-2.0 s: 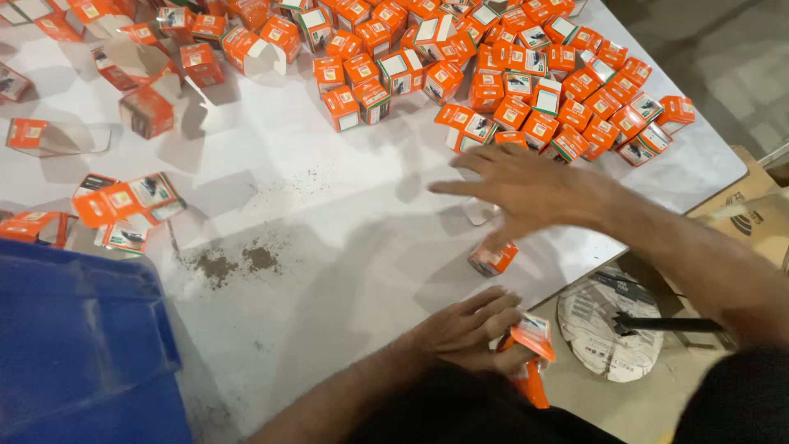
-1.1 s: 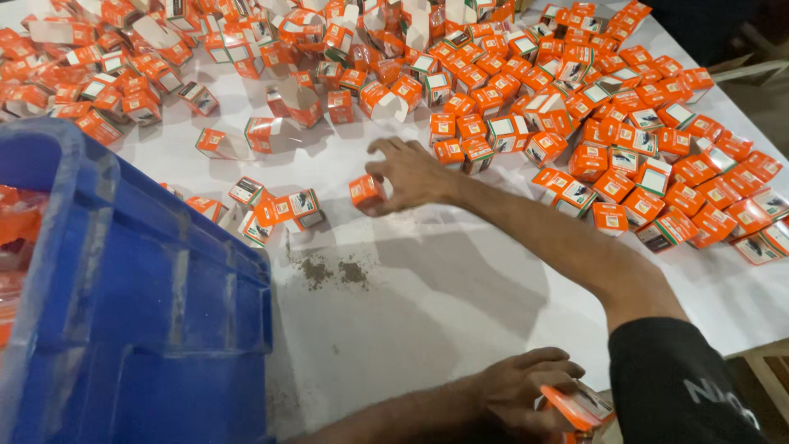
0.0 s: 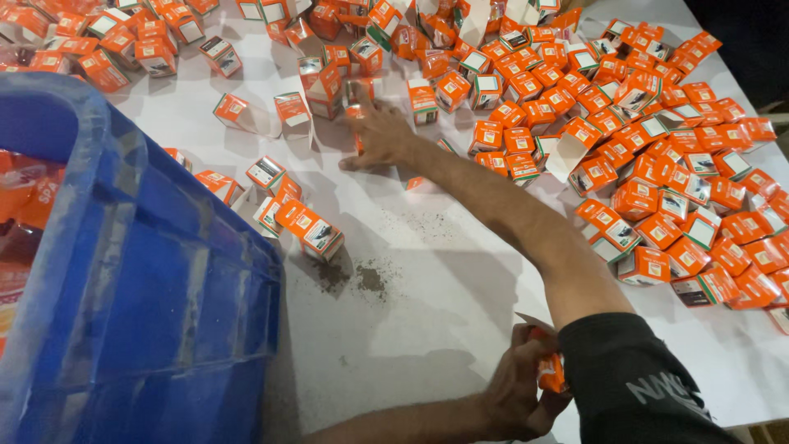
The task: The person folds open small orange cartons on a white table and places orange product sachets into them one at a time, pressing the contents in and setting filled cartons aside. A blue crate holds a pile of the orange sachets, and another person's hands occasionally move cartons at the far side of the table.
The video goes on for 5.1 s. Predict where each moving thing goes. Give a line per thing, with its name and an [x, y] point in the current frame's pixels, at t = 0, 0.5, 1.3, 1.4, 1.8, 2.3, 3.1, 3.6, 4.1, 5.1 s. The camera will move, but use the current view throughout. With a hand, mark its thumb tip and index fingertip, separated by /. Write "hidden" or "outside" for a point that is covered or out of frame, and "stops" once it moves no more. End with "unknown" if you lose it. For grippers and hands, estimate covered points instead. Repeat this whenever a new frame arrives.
small orange carton: [549, 360] [575, 369] [564, 355] [565, 353] [555, 340] [532, 314] [529, 316] [558, 303] [544, 294] [481, 270]
small orange carton: [359, 105] [478, 179] [389, 225] stops
left hand: [572, 387]/[556, 347] [572, 392]/[564, 351] [557, 376]/[552, 338] [559, 376]/[552, 336] [550, 352]/[538, 315] [531, 315]/[519, 295] [548, 313]/[544, 302] [557, 306]/[553, 303] [552, 301]/[537, 285] [492, 288]/[497, 262]
right hand: [344, 172]/[339, 124] [476, 213]/[471, 174] [481, 148]/[483, 134] [508, 153]/[506, 142] [483, 91]/[493, 52] [371, 75]/[384, 38] [447, 40]/outside [416, 104]/[396, 70] [343, 106]/[353, 86] [516, 259]/[474, 248]

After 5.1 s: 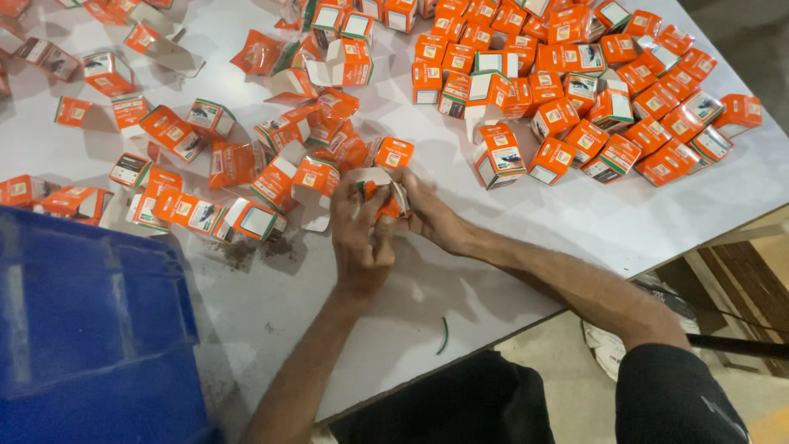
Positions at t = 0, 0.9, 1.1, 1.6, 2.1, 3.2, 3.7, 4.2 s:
small orange carton: [382, 197] [400, 219] [394, 222] [411, 224] [434, 233] hidden hidden hidden
small orange carton: [392, 154] [392, 154] [392, 154] [392, 154] [392, 154] [457, 249] [400, 237] [407, 230]
small orange carton: [499, 155] [499, 155] [499, 155] [499, 155] [499, 155] [487, 93] [434, 140] [434, 140]
orange product sachet: [344, 148] [344, 148] [344, 148] [344, 148] [344, 148] [344, 148] [328, 171] [388, 225]
left hand: [392, 211]/[385, 183] [396, 217]/[395, 192] [391, 220]/[388, 195] [411, 232]/[406, 225] [445, 249]/[434, 225] [446, 148]/[434, 102] [345, 176]/[336, 165] [387, 241]/[384, 240]
right hand: [416, 176]/[379, 178] [408, 213]/[390, 208] [410, 226]/[389, 208] [431, 209]/[396, 207] [444, 232]/[425, 213] [458, 231]/[446, 206] [405, 264]/[400, 211] [395, 250]/[394, 214]

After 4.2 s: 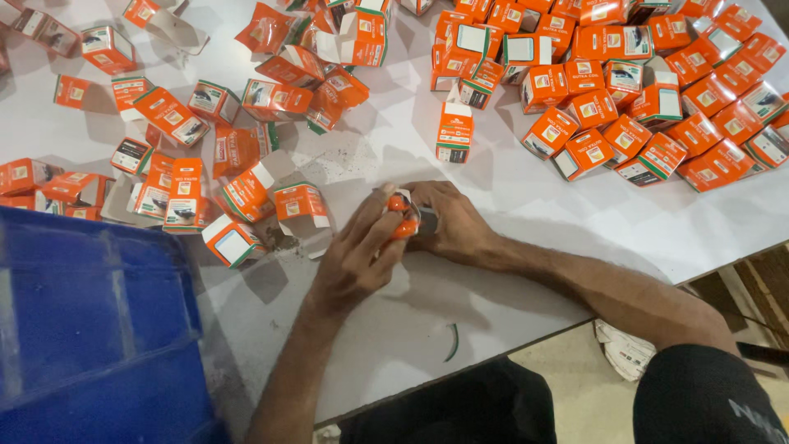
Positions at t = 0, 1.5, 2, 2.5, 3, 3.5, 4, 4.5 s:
small orange carton: [419, 217] [391, 212] [401, 212] [421, 205] hidden hidden hidden hidden
small orange carton: [455, 130] [455, 130] [455, 130] [455, 130] [411, 134] [414, 166] [414, 217] [422, 200]
orange product sachet: [338, 97] [338, 97] [338, 97] [338, 97] [343, 86] [349, 175] [400, 208] [401, 226]
left hand: [400, 238]/[397, 238] [392, 210]/[393, 208] [402, 226]/[396, 213] [396, 226]/[384, 205] [351, 126]/[338, 87] [372, 179]/[346, 168] [413, 217]/[387, 203] [402, 230]/[377, 235]
right hand: [407, 244]/[408, 207] [424, 236]/[399, 202] [411, 234]/[426, 196] [436, 220]/[426, 174] [408, 188]/[406, 147] [437, 160]/[413, 157] [410, 247]/[403, 197] [425, 233]/[403, 190]

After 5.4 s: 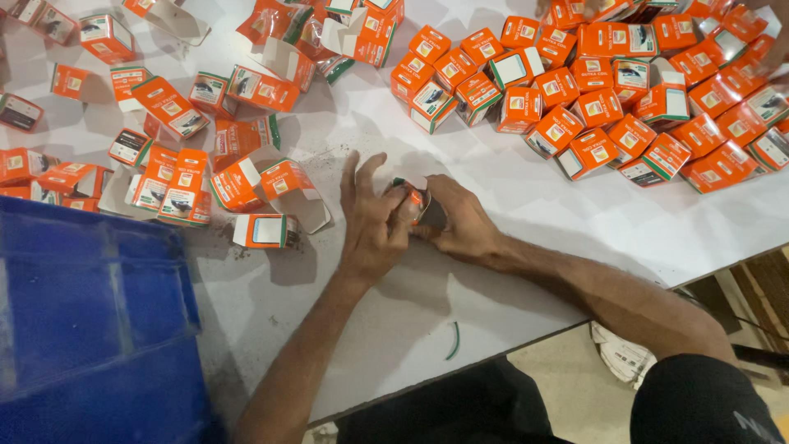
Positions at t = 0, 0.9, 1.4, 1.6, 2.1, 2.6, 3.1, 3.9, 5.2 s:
small orange carton: [291, 189] [291, 189] [291, 189] [291, 189] [291, 189] [361, 193] [415, 196] [406, 221] [425, 216]
small orange carton: [422, 210] [392, 201] [399, 203] [404, 203] [409, 198] [458, 133] [460, 153] stops
orange product sachet: hidden hidden hidden hidden hidden hidden hidden [367, 174] [401, 211]
left hand: [412, 205]/[409, 192] [391, 202]/[384, 194] [399, 209]/[395, 186] [406, 219]/[401, 193] [408, 223]/[402, 215] [324, 210]/[313, 161] [377, 237]/[319, 197] [351, 199]/[362, 167] [408, 215]/[389, 194]
right hand: [414, 230]/[415, 187] [417, 229]/[404, 188] [416, 226]/[415, 196] [413, 219]/[426, 186] [412, 220]/[419, 175] [447, 167]/[438, 127] [408, 231]/[421, 161] [416, 246]/[402, 194] [413, 239]/[413, 199]

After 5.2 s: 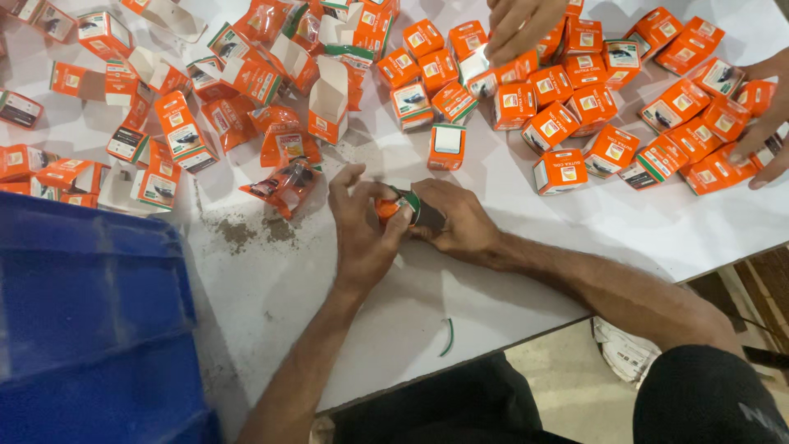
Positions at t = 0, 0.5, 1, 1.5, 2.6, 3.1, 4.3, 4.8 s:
small orange carton: [419, 212] [392, 203] [397, 207] [401, 203] [442, 119] stops
small orange carton: [328, 109] [328, 109] [328, 109] [328, 109] [406, 182] [407, 200] [397, 195] [399, 201]
orange product sachet: [284, 187] [284, 187] [284, 187] [284, 187] [284, 187] [335, 170] [389, 192] hidden
left hand: [403, 211]/[384, 190] [400, 211]/[386, 195] [395, 203]/[390, 189] [400, 219]/[396, 203] [384, 188]/[357, 158] [352, 199]/[325, 173] [404, 183]/[388, 184] [391, 184]/[387, 184]
right hand: [409, 235]/[408, 195] [410, 230]/[401, 191] [415, 231]/[412, 203] [409, 225]/[422, 191] [410, 212]/[412, 154] [410, 228]/[411, 181] [409, 224]/[411, 177] [406, 225]/[403, 188]

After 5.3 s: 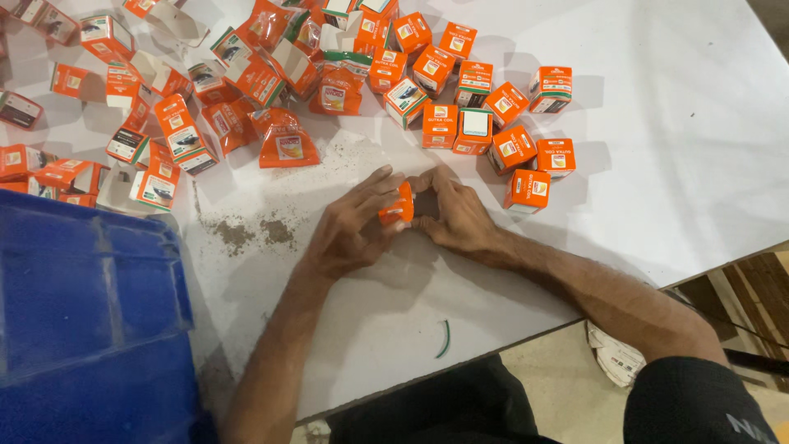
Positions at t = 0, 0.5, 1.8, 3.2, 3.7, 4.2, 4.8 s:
small orange carton: [401, 203] [404, 200] [389, 147] stops
orange product sachet: [287, 142] [287, 142] [306, 128] [385, 199] hidden hidden hidden
left hand: [396, 219]/[395, 195] [401, 226]/[397, 216] [315, 147]/[300, 102] [394, 191]/[383, 172] [385, 191]/[385, 189] [393, 212]/[389, 198] [369, 206]/[354, 194]
right hand: [408, 224]/[422, 183] [405, 229]/[408, 174] [396, 228]/[389, 174] [399, 227]/[409, 180] [408, 224]/[397, 189] [403, 220]/[412, 181] [387, 225]/[370, 177]

